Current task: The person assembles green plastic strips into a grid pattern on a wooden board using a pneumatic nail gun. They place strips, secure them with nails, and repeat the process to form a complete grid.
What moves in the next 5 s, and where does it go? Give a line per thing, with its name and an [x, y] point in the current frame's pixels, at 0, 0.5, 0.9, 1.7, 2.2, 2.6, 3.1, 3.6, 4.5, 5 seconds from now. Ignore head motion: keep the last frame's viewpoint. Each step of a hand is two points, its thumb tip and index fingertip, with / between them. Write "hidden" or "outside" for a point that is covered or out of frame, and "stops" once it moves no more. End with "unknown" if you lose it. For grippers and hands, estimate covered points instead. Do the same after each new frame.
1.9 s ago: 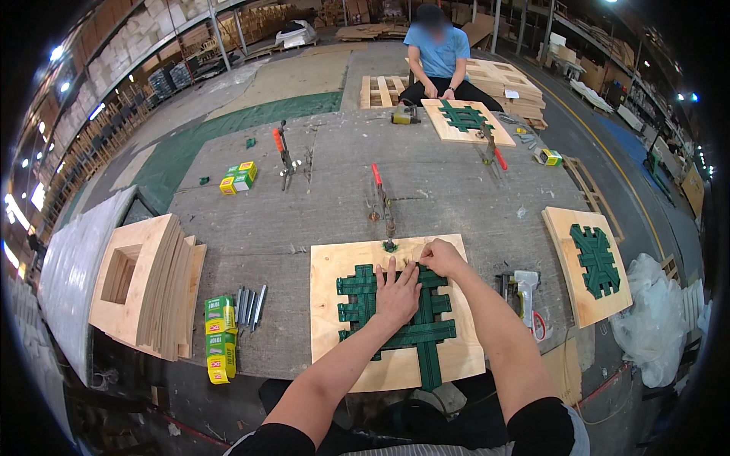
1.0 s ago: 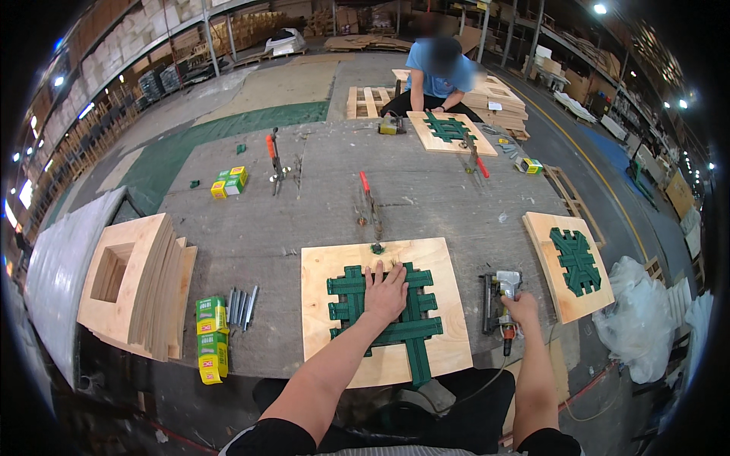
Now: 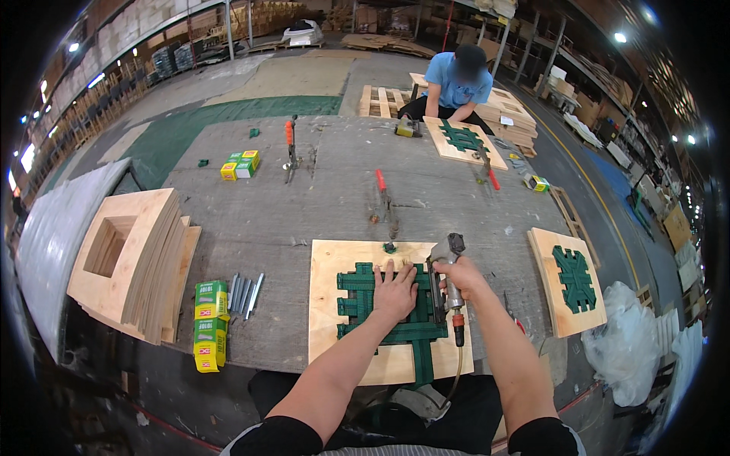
silver pneumatic staple gun: [448, 279] [436, 281] [433, 280] [429, 282] [437, 280] [455, 282] [487, 298] [493, 299] stops
long green webbing strap: [422, 350] [422, 350] [422, 350] [422, 350] [422, 350] [422, 350] [422, 350] [415, 369] [417, 385] [418, 373]
right hand: [433, 264]/[435, 265] [421, 267]/[424, 267] [419, 267]/[422, 266] [414, 271]/[418, 268] [421, 268]/[425, 270] [446, 265]/[447, 267] [489, 278]/[486, 285] [497, 312]/[495, 305] [417, 342]/[405, 351] [416, 360]/[409, 369]

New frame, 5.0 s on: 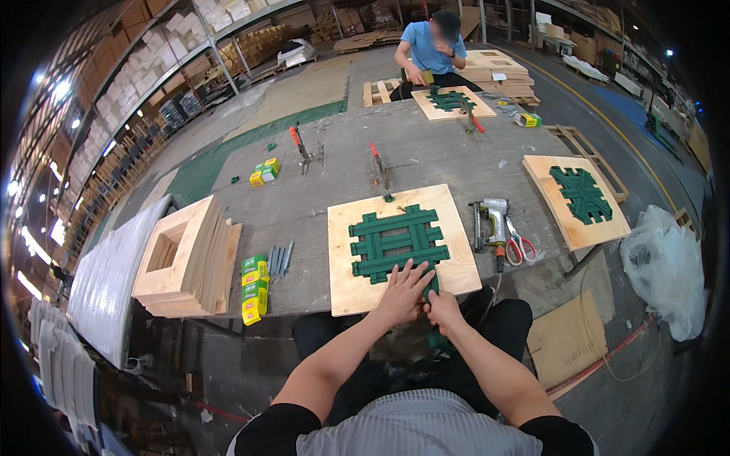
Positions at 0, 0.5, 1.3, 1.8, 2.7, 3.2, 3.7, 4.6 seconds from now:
left hand: [421, 303]/[433, 269] [422, 304]/[437, 278] [421, 308]/[441, 288] [422, 305]/[441, 285] [421, 308]/[442, 290] [433, 335]/[445, 317] [438, 311]/[439, 309] [440, 314]/[440, 299]
right hand: [429, 288]/[425, 298] [432, 305]/[425, 316] [435, 315]/[428, 327] [437, 313]/[430, 325] [438, 317]/[433, 328] [436, 314]/[434, 325] [434, 314]/[431, 313] [496, 228]/[511, 226]

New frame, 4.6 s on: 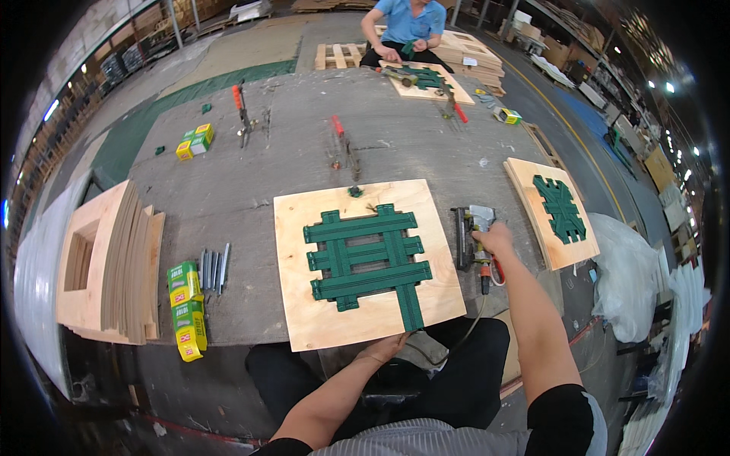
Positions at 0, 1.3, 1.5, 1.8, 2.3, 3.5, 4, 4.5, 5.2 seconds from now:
silver pneumatic staple gun: [476, 235] [437, 316] [436, 318] [429, 321] [430, 329] [437, 318] [428, 319] [451, 311] [451, 238]
long green webbing strap: [412, 316] [420, 311] [420, 311] [418, 312] [417, 311] [390, 308] [390, 311] [389, 322] [395, 302]
left hand: [408, 329]/[407, 311] [415, 327]/[414, 317] [417, 325]/[414, 315] [418, 324]/[416, 315] [420, 326]/[417, 316] [401, 256]/[408, 265] [401, 257]/[409, 265] [407, 270]/[402, 278] [398, 303]/[393, 303]
right hand: [474, 235]/[489, 233] [425, 313]/[428, 311] [425, 314]/[428, 312] [418, 314]/[421, 313] [419, 319]/[423, 315] [421, 311]/[426, 310] [414, 313]/[418, 310] [445, 293]/[447, 291] [449, 224]/[457, 232]

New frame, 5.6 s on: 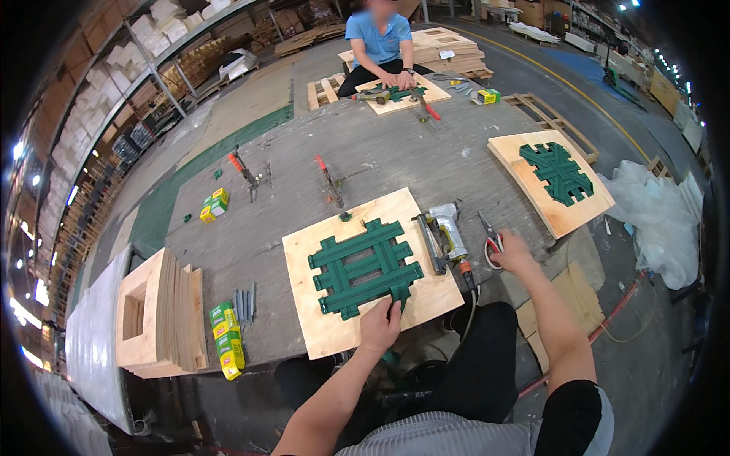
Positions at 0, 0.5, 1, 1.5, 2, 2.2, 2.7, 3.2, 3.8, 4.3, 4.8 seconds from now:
red-handled scissors: [493, 242] [465, 289] [434, 296] [427, 300] [501, 234] stops
long green webbing strap: [395, 310] [383, 319] [383, 322] [377, 322] [371, 348] [380, 331] [376, 311] [374, 308] [385, 310] [373, 291] [374, 291]
left hand: [399, 302]/[395, 303] [381, 273]/[390, 277] [383, 279]/[391, 285] [375, 288]/[383, 288] [365, 339]/[368, 326] [373, 325]/[376, 311] [357, 263]/[353, 257] [366, 268]/[358, 266] [372, 253]/[368, 253] [350, 249]/[344, 231] [353, 236]/[352, 237]
right hand: [495, 254]/[501, 231] [465, 299]/[464, 273] [440, 303]/[430, 283] [432, 308]/[427, 291] [494, 239]/[500, 222] [403, 342]/[399, 321] [388, 346]/[386, 350] [374, 298]/[372, 290] [375, 254]/[371, 257] [376, 313]/[380, 300] [377, 326]/[376, 317]

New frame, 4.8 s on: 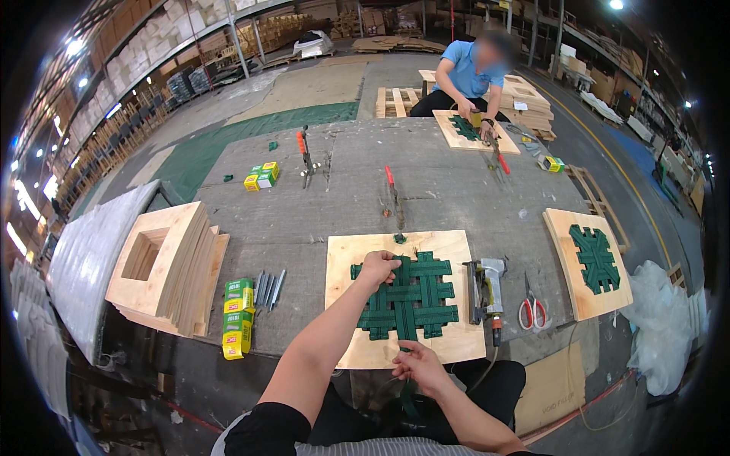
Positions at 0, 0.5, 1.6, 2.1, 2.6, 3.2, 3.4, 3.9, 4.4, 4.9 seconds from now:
silver pneumatic staple gun: [487, 287] [487, 287] [487, 287] [487, 287] [490, 287] [474, 275] [435, 269] [420, 268] [417, 268] [413, 270]
left hand: [401, 261]/[398, 260] [401, 266]/[399, 269] [398, 277]/[398, 268] [412, 279]/[405, 259] [412, 276]/[406, 257] [411, 276]/[404, 256] [412, 275]/[406, 256] [408, 275]/[405, 256] stops
right hand: [399, 354]/[398, 344] [410, 273]/[411, 265] [412, 257]/[413, 256] [411, 251]/[413, 249] [499, 284]/[509, 283] [470, 254]/[479, 251] [428, 249]/[435, 248] [408, 255]/[415, 252] [406, 255]/[411, 255] [401, 257]/[405, 257]

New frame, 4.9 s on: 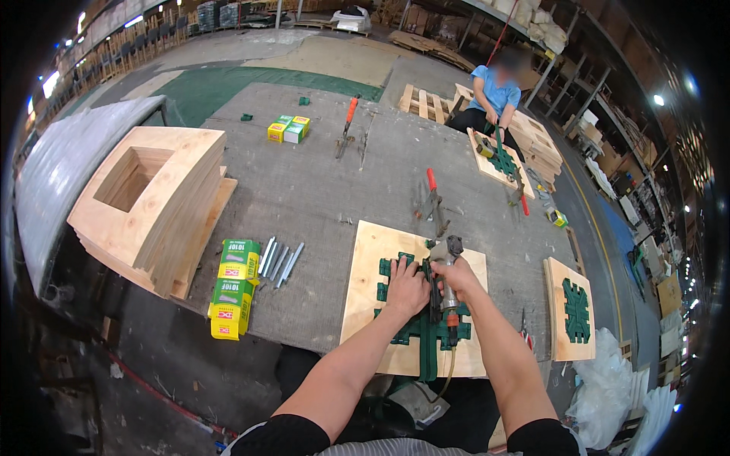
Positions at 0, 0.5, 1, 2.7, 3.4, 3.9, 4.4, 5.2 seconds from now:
silver pneumatic staple gun: [446, 282] [449, 282] [471, 292] [508, 317] stops
long green webbing strap: [429, 341] [429, 341] [429, 341] [421, 357] [417, 374] stops
left hand: [426, 280]/[422, 272] [427, 281]/[422, 273] [423, 280]/[420, 271] [422, 374]/[422, 371] [415, 409]/[419, 410] [397, 375]/[406, 351] [406, 370]/[430, 334] [400, 372]/[426, 334]
right hand: [431, 264]/[434, 265] [435, 266]/[438, 267] [470, 268]/[469, 272] [441, 359]/[442, 349] [419, 333]/[400, 338] [412, 334]/[401, 344] [412, 337]/[407, 347] [408, 339]/[400, 347]

